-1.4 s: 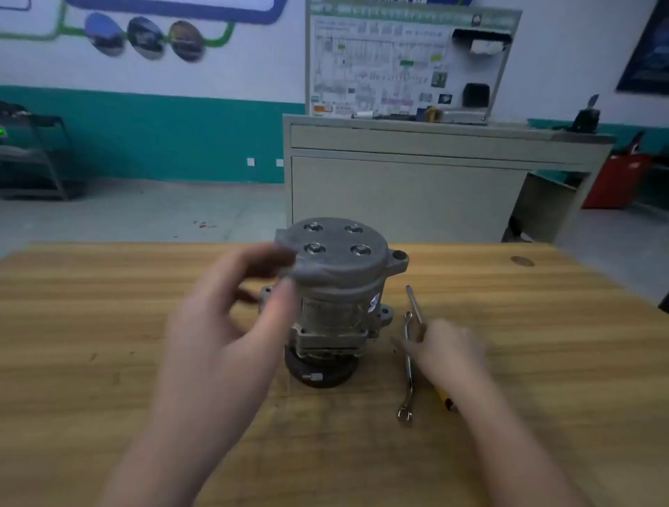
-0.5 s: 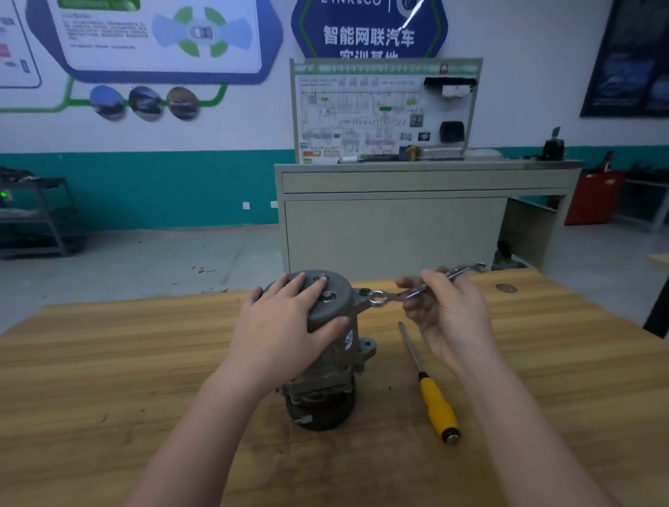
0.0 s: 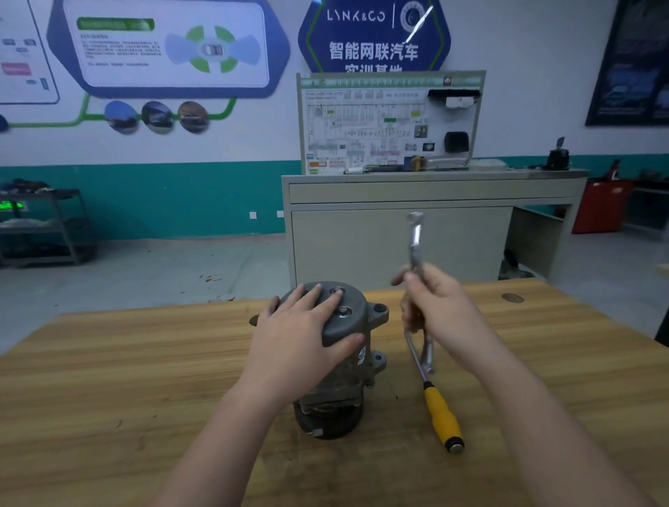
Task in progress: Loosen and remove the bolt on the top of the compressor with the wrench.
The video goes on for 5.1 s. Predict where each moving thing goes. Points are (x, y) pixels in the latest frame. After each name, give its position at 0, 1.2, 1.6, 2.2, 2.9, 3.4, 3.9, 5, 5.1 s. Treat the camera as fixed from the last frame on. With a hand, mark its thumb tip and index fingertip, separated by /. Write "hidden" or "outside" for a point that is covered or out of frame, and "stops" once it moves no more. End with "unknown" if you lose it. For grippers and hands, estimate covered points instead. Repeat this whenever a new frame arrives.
silver offset ring wrench: (420, 293) (437, 302) (435, 289) (430, 293) (352, 278) (243, 317) (407, 376) (431, 327) (425, 305)
left hand: (361, 330)/(341, 280) (367, 330)/(334, 261) (370, 329)/(345, 265) (370, 323)/(328, 283) (315, 341)/(270, 295) (328, 377)/(300, 326) (331, 394)/(307, 335) (351, 399)/(303, 322) (350, 396)/(296, 317)
right hand: (406, 272)/(391, 285) (383, 273)/(423, 305) (387, 274)/(412, 293) (393, 278)/(413, 313) (331, 282)/(347, 237) (254, 323)/(237, 317) (379, 316)/(359, 344) (379, 282)/(387, 276) (371, 281)/(382, 295)

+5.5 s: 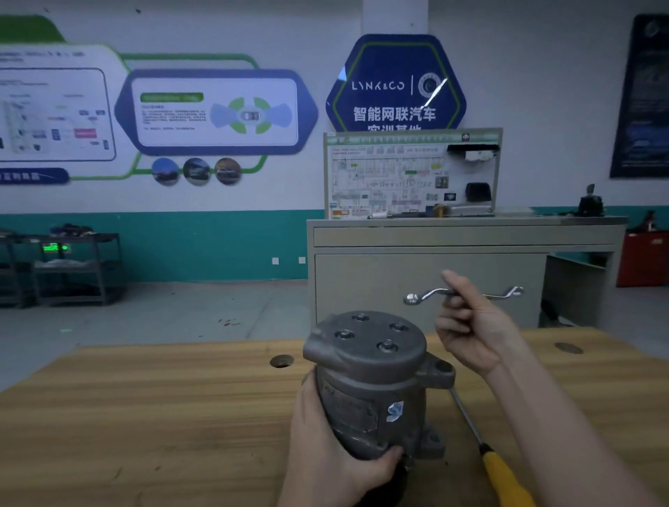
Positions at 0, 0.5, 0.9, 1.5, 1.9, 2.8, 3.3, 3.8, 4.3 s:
silver offset ring wrench: (463, 295) (508, 318) (496, 342) (479, 340) (528, 394) (501, 295) (430, 394) (481, 303) (509, 310)
left hand: (408, 464)/(330, 354) (438, 454)/(320, 374) (434, 454)/(312, 367) (428, 445)/(309, 360) (423, 456)/(308, 371) (371, 401)/(321, 381) (394, 455)/(340, 362) (374, 445)/(344, 366) (371, 445)/(340, 372)
right hand: (440, 276)/(454, 290) (445, 297)/(484, 322) (435, 293)/(460, 337) (392, 312)/(416, 339) (474, 312)/(436, 357) (449, 277)/(477, 315) (385, 320)/(427, 368) (444, 288)/(449, 309) (431, 286)/(454, 314)

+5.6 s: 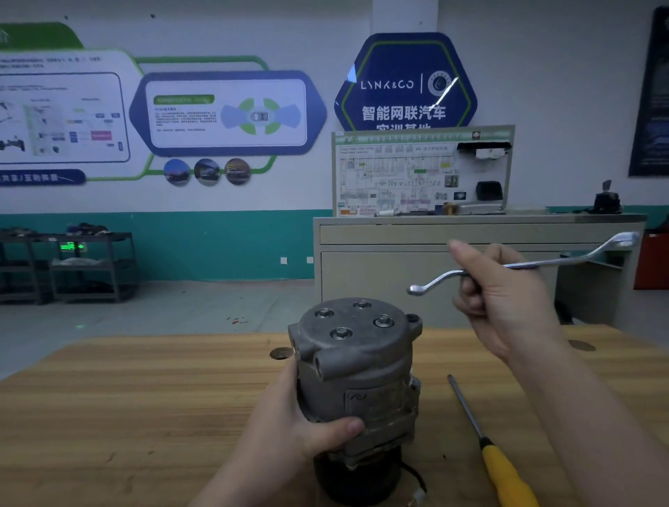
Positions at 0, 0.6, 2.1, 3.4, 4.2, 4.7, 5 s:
silver offset ring wrench: (517, 267) (396, 369) (471, 295) (471, 294) (501, 278) (511, 324) (476, 291)
left hand: (368, 428)/(334, 355) (372, 431)/(336, 359) (361, 445)/(335, 359) (366, 457)/(340, 364) (365, 455)/(337, 364) (364, 449)/(340, 363) (366, 448)/(344, 363)
right hand: (454, 239)/(490, 272) (374, 316)/(392, 340) (429, 270)/(442, 301) (430, 272)/(439, 304) (422, 262)/(459, 299) (445, 279)/(448, 322) (439, 257)/(434, 285)

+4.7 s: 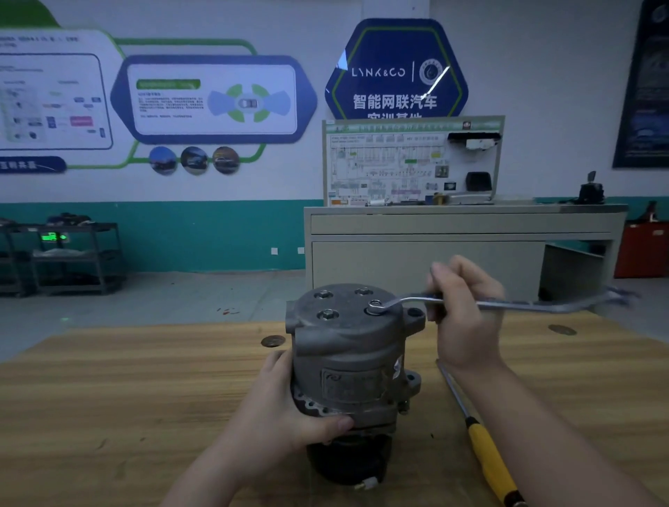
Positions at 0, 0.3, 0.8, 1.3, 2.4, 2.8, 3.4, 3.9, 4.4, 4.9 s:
silver offset ring wrench: (497, 305) (464, 274) (502, 284) (452, 360) (423, 355) (442, 255) (476, 290) (318, 356) (439, 256) (441, 281)
gray metal compressor: (350, 381) (351, 381) (354, 380) (347, 380) (345, 380) (344, 381) (342, 384) (318, 405) (315, 400) (311, 403)
left hand: (354, 428)/(331, 348) (356, 427)/(334, 347) (360, 433)/(327, 350) (357, 431)/(328, 348) (357, 430)/(317, 349) (354, 431)/(318, 348) (349, 433)/(311, 354) (332, 451)/(297, 362) (314, 455)/(293, 369) (310, 458)/(287, 372)
right hand: (434, 263)/(437, 304) (429, 242)/(424, 269) (424, 255)/(441, 293) (374, 291)/(413, 326) (366, 305)/(393, 333) (396, 244)/(415, 258) (400, 264)/(440, 295) (330, 314)/(324, 333) (374, 243)/(413, 265) (358, 257)/(393, 300)

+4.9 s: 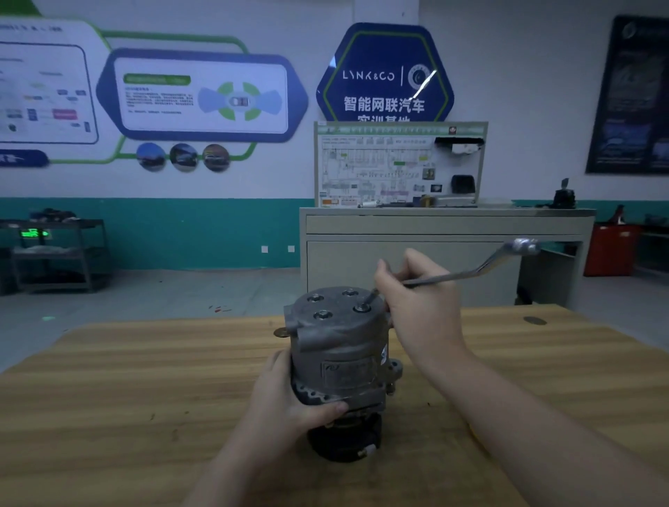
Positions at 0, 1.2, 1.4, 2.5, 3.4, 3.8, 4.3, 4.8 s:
silver offset ring wrench: (444, 278) (449, 284) (440, 266) (314, 340) (459, 267) (382, 346) (424, 251) (441, 290)
right hand: (381, 260)/(410, 292) (396, 267)/(421, 288) (374, 258)/(403, 286) (340, 302)/(346, 302) (391, 258)/(422, 284) (365, 311)/(374, 331) (392, 235)/(397, 251) (368, 269)/(405, 300)

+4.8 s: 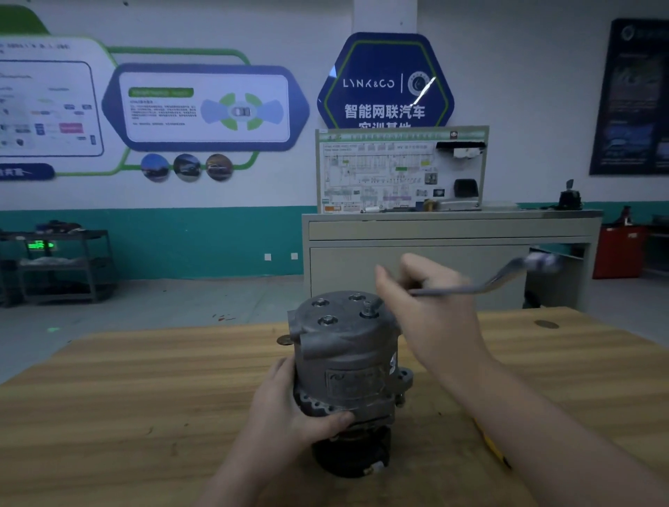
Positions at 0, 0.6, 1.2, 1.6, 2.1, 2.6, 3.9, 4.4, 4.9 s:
silver offset ring wrench: (452, 291) (434, 261) (437, 308) (463, 290) (477, 279) (449, 291) (466, 278) (373, 334) (474, 301)
right hand: (373, 270)/(413, 302) (397, 248)/(410, 263) (372, 283)/(400, 311) (407, 279)/(431, 293) (401, 253)/(434, 293) (367, 261)/(410, 301) (388, 258)/(418, 298) (362, 318)/(368, 329) (408, 279)/(427, 298)

